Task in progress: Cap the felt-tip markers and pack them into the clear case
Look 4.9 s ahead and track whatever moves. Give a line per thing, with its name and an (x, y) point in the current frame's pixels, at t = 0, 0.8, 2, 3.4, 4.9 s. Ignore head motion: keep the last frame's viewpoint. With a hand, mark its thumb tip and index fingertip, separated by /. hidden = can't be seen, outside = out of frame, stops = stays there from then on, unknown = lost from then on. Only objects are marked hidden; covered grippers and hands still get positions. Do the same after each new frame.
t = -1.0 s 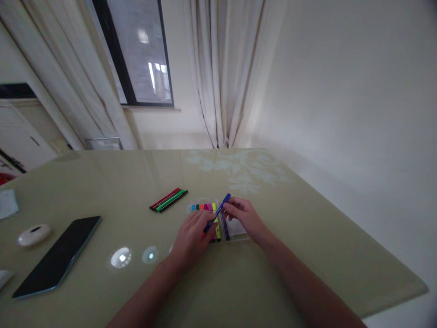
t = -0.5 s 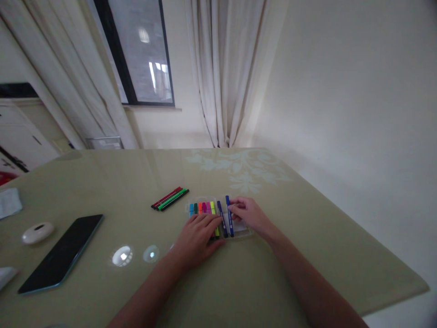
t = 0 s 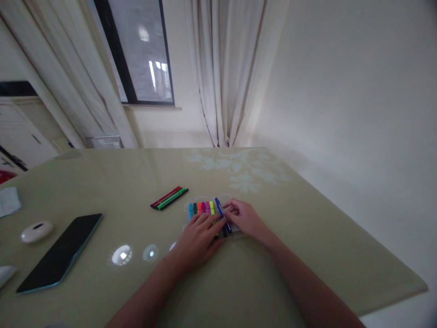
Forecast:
black felt-tip marker: (174, 200) (174, 200) (174, 200) (216, 213) (227, 216)
left hand: (222, 239)/(229, 220) (221, 240)/(228, 224) (191, 206)/(193, 202) (213, 220)/(213, 218) (182, 204)/(184, 194)

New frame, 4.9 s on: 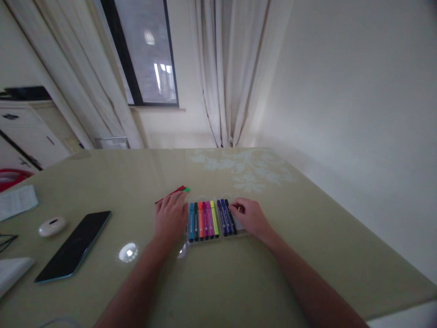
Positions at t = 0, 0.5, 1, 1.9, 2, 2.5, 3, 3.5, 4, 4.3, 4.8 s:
green felt-tip marker: (178, 197) (190, 194) (239, 206) (232, 215) stops
brown felt-tip marker: (175, 193) (175, 193) (175, 193) (175, 193) (175, 193) (175, 193) (182, 196) (239, 202) (235, 215) stops
left hand: (186, 203)/(188, 193) (187, 199)/(188, 198) (227, 237)/(230, 217) (226, 236)/(237, 222) (227, 238)/(237, 223) (197, 206)/(200, 201) (179, 199)/(181, 199) (228, 231)/(233, 218) (223, 236)/(236, 222) (228, 240)/(237, 224) (190, 203)/(192, 195)
right hand: (231, 207)/(230, 211) (225, 207)/(224, 210) (236, 194)/(236, 200) (230, 210)/(230, 215) (230, 210)/(229, 215) (231, 206)/(229, 210) (229, 206)/(228, 210) (237, 193)/(236, 199) (234, 207)/(234, 206) (234, 209)/(232, 210) (234, 204)/(232, 207)

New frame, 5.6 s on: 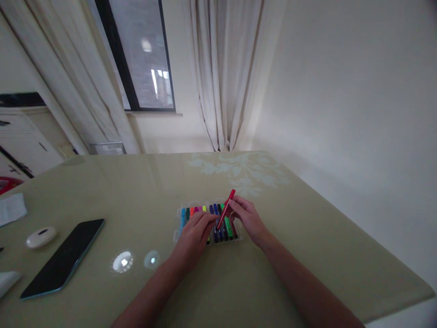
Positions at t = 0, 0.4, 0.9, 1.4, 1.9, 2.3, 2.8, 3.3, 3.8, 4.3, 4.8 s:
clear plastic marker case: (210, 223) (210, 223) (210, 223) (210, 223) (210, 223) (210, 223) (210, 222) (212, 208) (216, 219) stops
red felt-tip marker: (226, 209) (238, 214) (235, 219) (236, 220) (236, 220) (235, 220) (237, 219) hidden hidden hidden hidden
left hand: (214, 224)/(220, 219) (222, 246)/(226, 223) (221, 244)/(226, 224) (222, 243)/(226, 224) (222, 243)/(225, 224) (220, 235)/(220, 222) (183, 204)/(180, 220) (217, 224)/(210, 204) (210, 221)/(212, 207) (211, 222)/(216, 209) (212, 222)/(216, 210)
right hand: (228, 200)/(225, 206) (235, 204)/(236, 212) (235, 212)/(236, 213) (235, 213)/(234, 214) (234, 213)/(234, 216) (235, 213)/(234, 215) (233, 204)/(234, 205) (220, 218)/(217, 199) (229, 205)/(226, 194) (229, 207)/(225, 200) (230, 207)/(224, 202)

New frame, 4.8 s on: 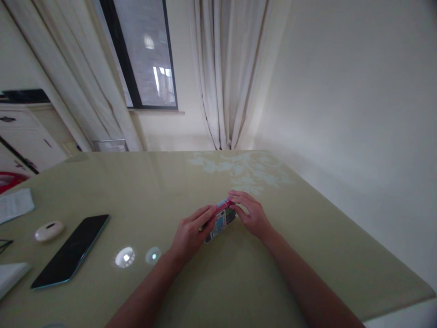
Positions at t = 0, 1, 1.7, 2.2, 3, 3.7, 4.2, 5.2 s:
clear plastic marker case: (219, 219) (220, 214) (219, 216) (221, 217) (221, 207) stops
left hand: (214, 220)/(219, 208) (218, 223)/(211, 199) (218, 228)/(221, 211) stops
right hand: (232, 205)/(226, 201) (221, 222)/(208, 211) (225, 224)/(213, 217) (225, 223)/(214, 221) (218, 224)/(211, 212) (219, 226)/(212, 213) (221, 223)/(210, 214) (220, 222)/(209, 214)

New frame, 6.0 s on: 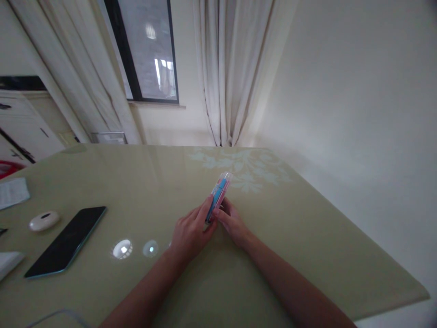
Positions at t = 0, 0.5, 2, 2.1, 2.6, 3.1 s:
left hand: (213, 216)/(214, 195) (214, 214)/(214, 193) (213, 215)/(213, 194) (213, 215)/(214, 194) (220, 219)/(217, 196) (223, 225)/(215, 198)
right hand: (214, 211)/(212, 197) (213, 209)/(210, 196) (212, 210)/(210, 198) (214, 207)/(211, 197) (220, 203)/(211, 200) (223, 204)/(206, 204)

